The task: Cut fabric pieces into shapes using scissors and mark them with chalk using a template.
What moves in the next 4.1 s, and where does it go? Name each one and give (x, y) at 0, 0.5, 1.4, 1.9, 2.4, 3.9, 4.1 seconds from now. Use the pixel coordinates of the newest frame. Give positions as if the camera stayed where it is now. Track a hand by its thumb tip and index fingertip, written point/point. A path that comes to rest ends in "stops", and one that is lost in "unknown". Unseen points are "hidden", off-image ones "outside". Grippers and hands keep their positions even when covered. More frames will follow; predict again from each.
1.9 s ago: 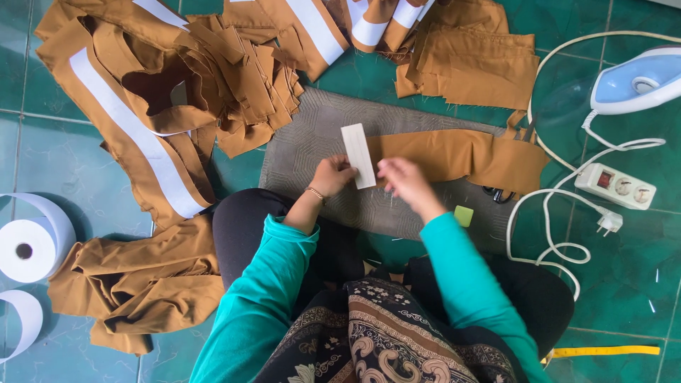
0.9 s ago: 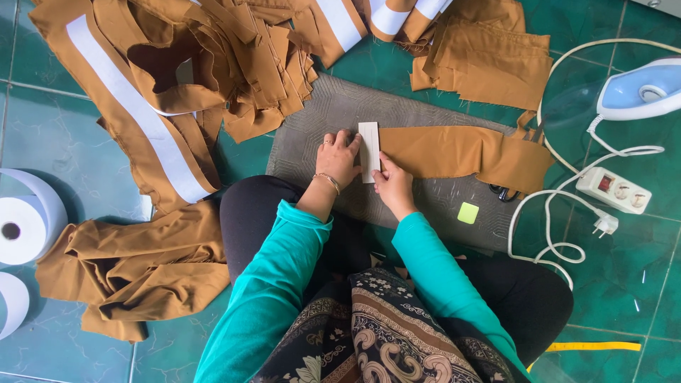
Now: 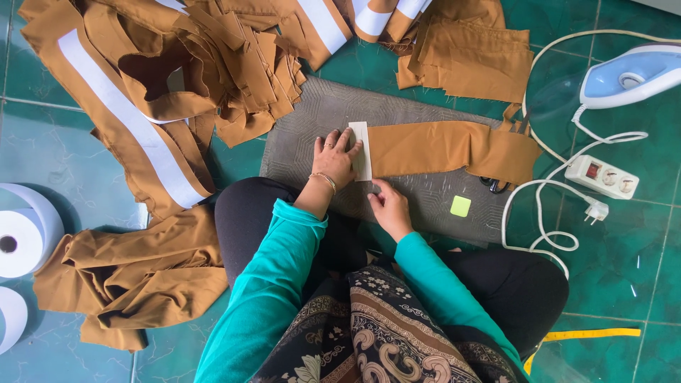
white rectangular template: (361, 151) (362, 149) (359, 151) (359, 151) (347, 150) stops
yellow-green tailor's chalk: (460, 206) (454, 200) (365, 125) (378, 197) (438, 239) hidden hidden
left hand: (355, 175)/(360, 144) (357, 177)/(361, 143) (355, 178)/(361, 145) (355, 179)/(360, 145) (362, 190)/(341, 165) (348, 175)/(325, 171) (347, 178)/(330, 173)
right hand: (370, 196)/(371, 180) (448, 203)/(463, 192) (371, 132)/(375, 116) (380, 196)/(383, 179) (442, 201)/(436, 212) (384, 207)/(382, 207) (380, 207)/(380, 205)

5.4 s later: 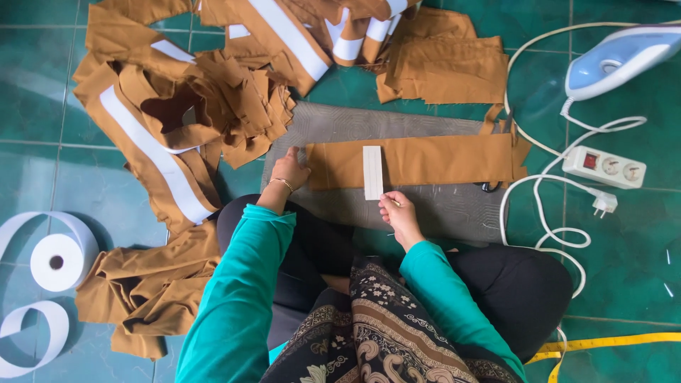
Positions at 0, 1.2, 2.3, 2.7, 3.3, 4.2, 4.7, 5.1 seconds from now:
white rectangular template: (372, 172) (358, 163) (353, 159) (350, 161) (351, 162) (357, 161) (364, 167) (365, 167)
yellow-green tailor's chalk: (395, 201) hidden hidden (378, 152) (367, 140) (421, 175) stops
left hand: (309, 171)/(298, 151) (348, 177)/(352, 152) (346, 183)/(349, 146) (343, 179)/(349, 147) (341, 176)/(352, 149) (350, 183)/(351, 146) (355, 189)/(359, 152) (358, 189)/(361, 151)
right hand: (383, 196)/(382, 197) (366, 188)/(369, 191) (359, 182)/(367, 187) (378, 152)/(379, 139) (366, 141)/(372, 131) (422, 180)/(432, 167) (422, 180)/(427, 171) (420, 180)/(425, 171)

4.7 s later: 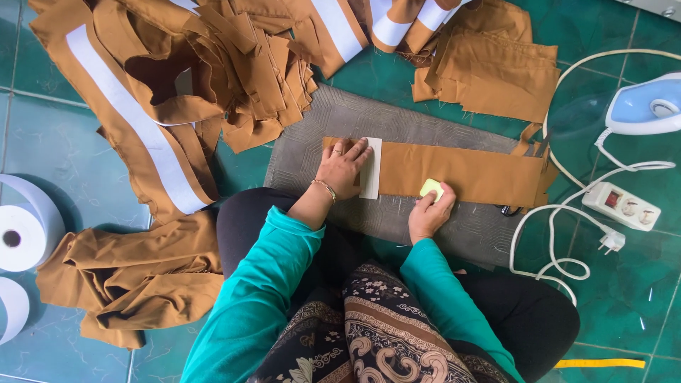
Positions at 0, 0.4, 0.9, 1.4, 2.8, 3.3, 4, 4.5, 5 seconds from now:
white rectangular template: (371, 168) (372, 168) (375, 169) (370, 169) (385, 171) stops
yellow-green tailor's chalk: (432, 190) (431, 189) (425, 180) (387, 144) (408, 191) (413, 173) (399, 167) (428, 205) hidden
left hand: (358, 191)/(369, 150) (362, 192)/(370, 149) (364, 193)/(372, 152) (359, 190)/(369, 150) (375, 194)/(385, 156) (376, 194)/(386, 155) (375, 192)/(385, 154) (379, 188)/(375, 144) (337, 168)/(334, 144)
right hand: (433, 192)/(441, 183) (431, 192)/(438, 184) (428, 183)/(445, 175) (388, 146)/(393, 132) (413, 195)/(424, 181) (415, 179)/(430, 163) (400, 170)/(401, 156) (434, 199)/(432, 192) (377, 191)/(396, 188)

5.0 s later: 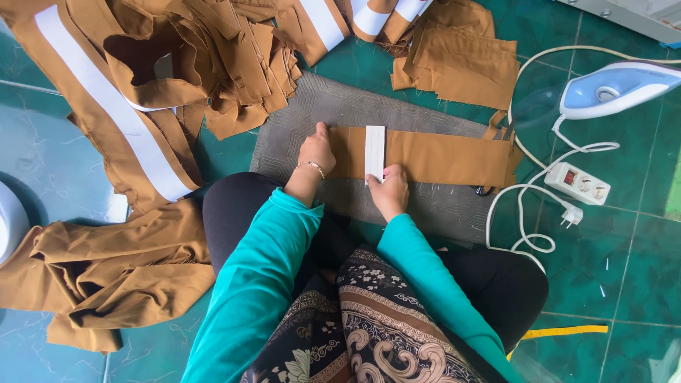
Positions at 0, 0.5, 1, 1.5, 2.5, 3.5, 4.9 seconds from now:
white rectangular template: (375, 154) (384, 153) (356, 138) (358, 135) (357, 142) (360, 144) (371, 149)
yellow-green tailor's chalk: hidden hidden hidden hidden (384, 140) (367, 178) (388, 181)
long brown fabric strip: (413, 156) (368, 144) stops
left hand: (326, 156)/(322, 132) (291, 119)/(296, 102) (350, 162)/(353, 130) (348, 160)/(355, 128) (346, 154)/(360, 135) (351, 163)/(365, 138) (364, 175)/(368, 136)
right hand: (366, 176)/(383, 173) (386, 176)/(389, 172) (362, 164)/(366, 160) (362, 163)/(365, 160) (383, 140)/(389, 130) (370, 184)/(370, 170) (390, 183)/(398, 171)

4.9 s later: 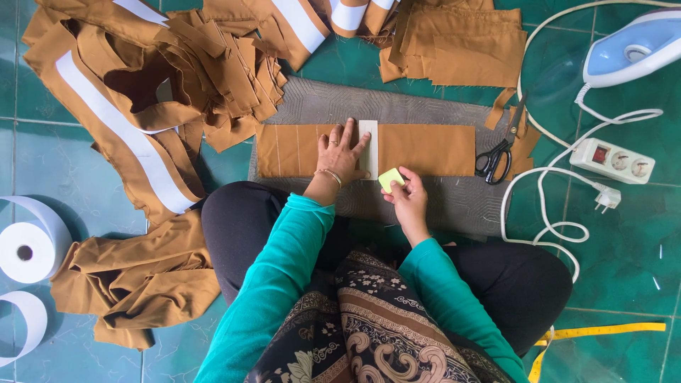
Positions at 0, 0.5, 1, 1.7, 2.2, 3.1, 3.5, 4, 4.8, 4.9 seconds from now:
white rectangular template: (368, 149) (371, 149) (371, 147) (367, 150) (373, 151) (375, 151) (374, 147) (372, 143) (380, 146) (383, 146)
yellow-green tailor's chalk: (390, 180) (396, 139) (384, 127) (434, 197) (397, 184) (398, 184) (399, 132) (386, 118) (428, 184) (416, 178)
left hand: (367, 176)/(367, 135) (370, 176)/(371, 136) (371, 172)/(371, 133) (366, 177)/(366, 136) (370, 176)/(373, 137) (370, 178)/(375, 136) (371, 173)/(374, 132) (371, 170)/(372, 129) (377, 173)/(380, 132) (380, 173)/(383, 132)
right hand: (392, 182)/(401, 168) (399, 143)/(407, 128) (386, 133)/(387, 117) (436, 202)/(444, 183) (399, 189)/(404, 170) (401, 189)/(404, 172) (399, 136)/(405, 119) (388, 124)/(390, 108) (431, 190)/(436, 175) (420, 182)/(425, 168)

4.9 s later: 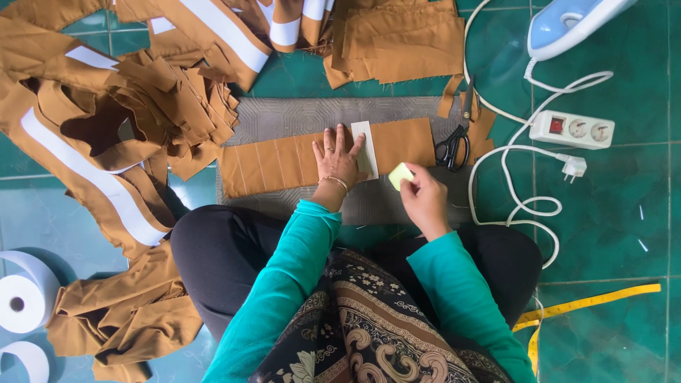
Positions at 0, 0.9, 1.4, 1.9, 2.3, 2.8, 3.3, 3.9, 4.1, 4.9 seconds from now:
white rectangular template: (365, 150) (369, 151) (367, 152) (366, 150) (373, 151) (375, 151) (375, 151) (375, 152) (376, 156) (385, 154)
yellow-green tailor's chalk: (400, 177) (388, 143) (377, 123) (384, 181) (406, 166) (393, 155) (390, 127) (390, 167) (396, 185) (419, 143)
left hand: (366, 177)/(362, 136) (370, 180)/(368, 137) (369, 181)/(365, 137) (368, 181)/(365, 137) (374, 180)/(371, 138) (379, 181)/(373, 136) (377, 181)/(373, 137) (377, 183)/(373, 140) (376, 185)/(373, 141) (389, 184)/(382, 139)
right hand: (405, 180)/(407, 165) (390, 148)/(393, 131) (379, 131)/(379, 115) (387, 186)/(384, 179) (411, 171)/(411, 155) (396, 158)/(396, 145) (392, 133)/(395, 117) (393, 175)/(392, 167) (400, 190)/(399, 186) (427, 147)/(428, 136)

